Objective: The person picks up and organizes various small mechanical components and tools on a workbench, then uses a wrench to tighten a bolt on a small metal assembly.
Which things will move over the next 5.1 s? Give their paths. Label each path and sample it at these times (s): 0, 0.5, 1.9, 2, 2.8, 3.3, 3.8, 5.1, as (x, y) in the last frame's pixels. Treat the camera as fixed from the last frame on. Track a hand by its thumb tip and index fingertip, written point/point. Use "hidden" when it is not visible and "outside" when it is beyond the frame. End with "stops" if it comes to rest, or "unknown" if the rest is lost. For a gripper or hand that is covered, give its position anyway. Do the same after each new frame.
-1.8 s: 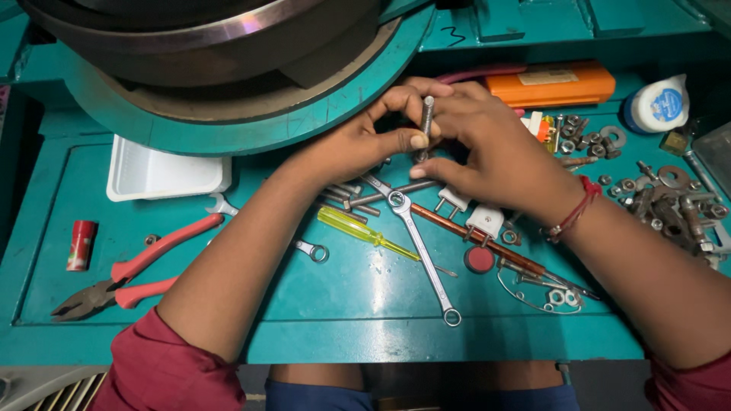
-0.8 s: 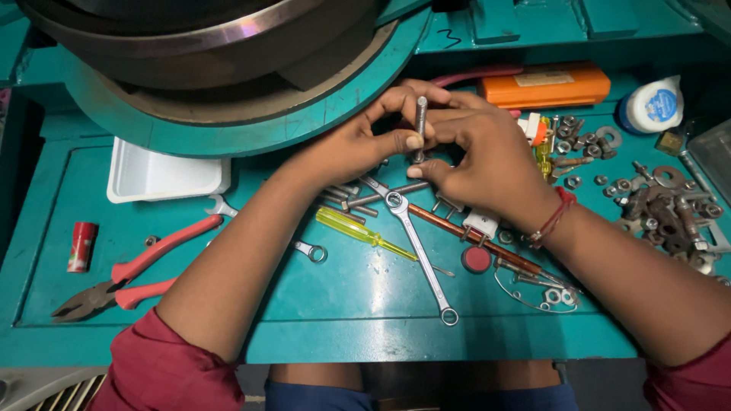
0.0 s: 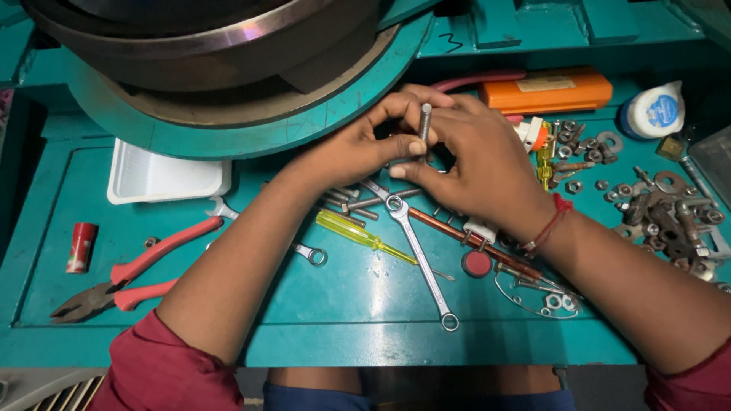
left hand: (423, 152)/(420, 141) (424, 149)/(418, 140) (425, 148)/(421, 138) (426, 146)/(421, 137) (425, 147)/(424, 137) (425, 138)/(449, 127) (425, 130)/(431, 141) (439, 136)/(448, 146)
right hand: (398, 179)/(422, 150) (400, 195)/(420, 154) (417, 184)/(419, 154) (418, 183)/(421, 152) (410, 182)/(412, 146) (415, 171)/(420, 153) (407, 166)/(415, 137) (503, 102)/(501, 78)

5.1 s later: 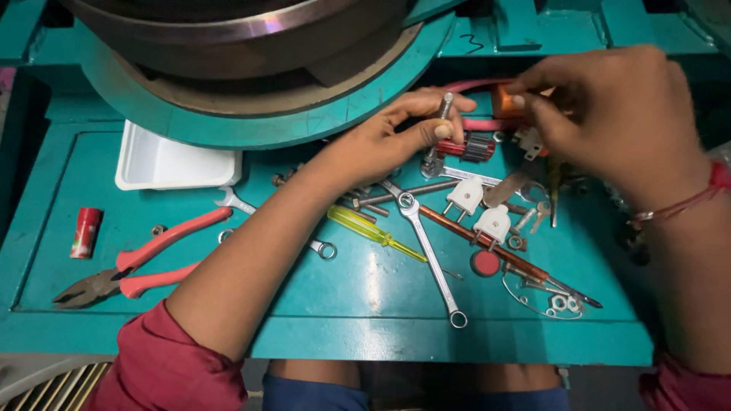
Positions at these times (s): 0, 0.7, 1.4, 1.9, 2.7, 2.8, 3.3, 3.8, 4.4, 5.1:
left hand: (456, 134)/(463, 144) (453, 130)/(459, 139) (447, 127)/(452, 142) (446, 125)/(465, 121) (451, 138)/(464, 139) (454, 138)/(465, 142) (452, 132)/(465, 135) (447, 128)/(455, 135) (456, 127)/(467, 121) (457, 127)/(468, 124)
right hand: (523, 102)/(522, 78) (576, 179)/(576, 168) (604, 169)/(619, 155) (596, 167)/(600, 164) (551, 107)/(566, 86) (510, 133)/(519, 107) (428, 165)/(442, 139) (419, 175)/(462, 151) (438, 165)/(455, 118) (425, 170)/(447, 117)

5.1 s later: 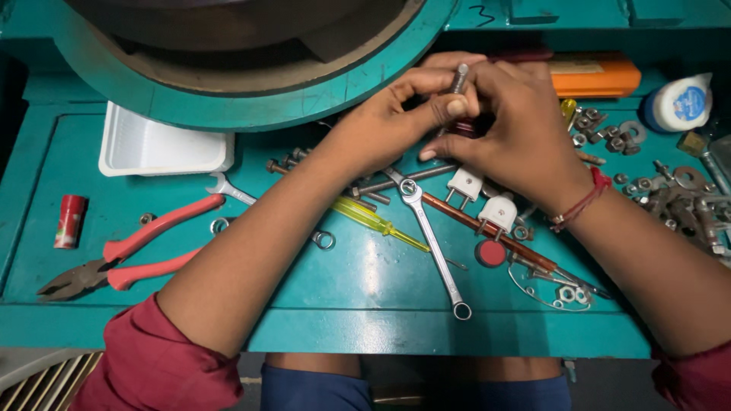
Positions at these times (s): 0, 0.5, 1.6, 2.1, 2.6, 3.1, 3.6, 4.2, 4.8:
right hand: (428, 155)/(452, 99) (439, 152)/(451, 89) (431, 170)/(442, 95) (438, 164)/(453, 95) (445, 157)/(445, 80) (445, 150)/(442, 69) (439, 146)/(445, 72) (431, 157)/(451, 95) (435, 157)/(445, 95)

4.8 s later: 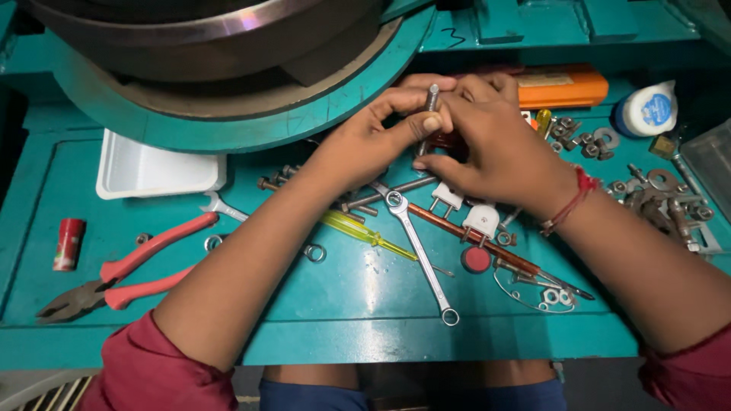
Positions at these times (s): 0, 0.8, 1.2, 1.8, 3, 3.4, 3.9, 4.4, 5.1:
right hand: (420, 171)/(426, 113) (427, 179)/(414, 115) (417, 169)/(423, 123) (419, 170)/(433, 137) (423, 167)/(426, 126) (416, 163)/(426, 113) (417, 161)/(422, 102) (422, 161)/(436, 107) (419, 163)/(416, 119)

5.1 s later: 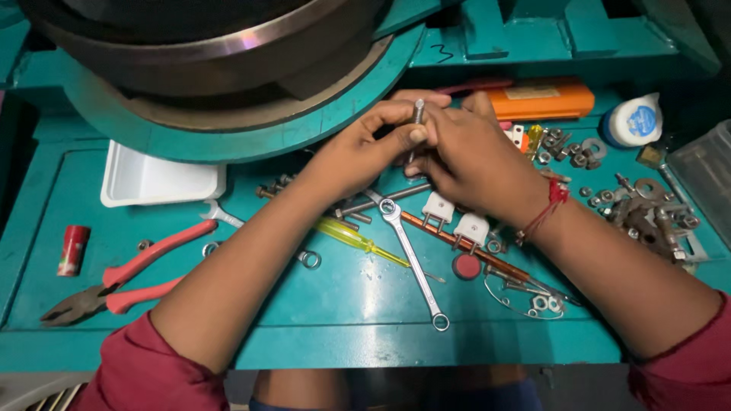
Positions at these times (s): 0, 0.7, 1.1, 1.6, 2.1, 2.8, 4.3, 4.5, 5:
long threaded steel bolt: (415, 131) (413, 122) (417, 130) (423, 125) (444, 130) (489, 104) hidden hidden hidden
left hand: (424, 130)/(440, 128) (423, 120)/(428, 134) (428, 132)/(438, 137) (436, 126)/(438, 138) (446, 140)/(457, 138) (435, 122)/(451, 74) (432, 134)/(438, 128) (430, 125)/(430, 134) (423, 128)/(425, 135)
right hand: (410, 167)/(406, 124) (415, 146)/(420, 105) (422, 161)/(425, 138) (427, 139)/(435, 114) (439, 163)/(441, 147) (440, 138)/(433, 119) (458, 125)/(450, 123) (452, 128)/(444, 119) (448, 122)/(442, 115)

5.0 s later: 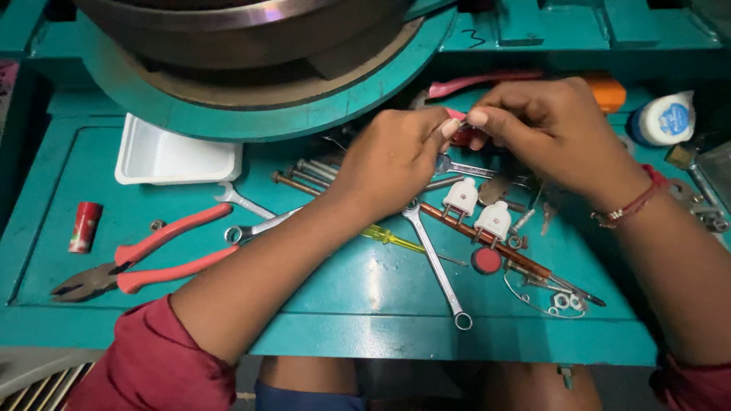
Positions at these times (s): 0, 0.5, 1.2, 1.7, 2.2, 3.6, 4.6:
small steel hex nut: (489, 113) (487, 116) (493, 111) (505, 115) (486, 99) (491, 100) (489, 115)
left hand: (449, 126)/(450, 134) (449, 127)/(445, 142) (452, 127)/(448, 135) (468, 125)/(450, 157) (449, 115)/(440, 150) (456, 114)/(441, 153) (459, 125)/(444, 157)
right hand: (475, 121)/(468, 114) (477, 128)/(470, 113) (481, 126)/(478, 111) (482, 126)/(492, 116) (470, 139)/(476, 87) (482, 124)/(481, 100) (488, 127)/(497, 114)

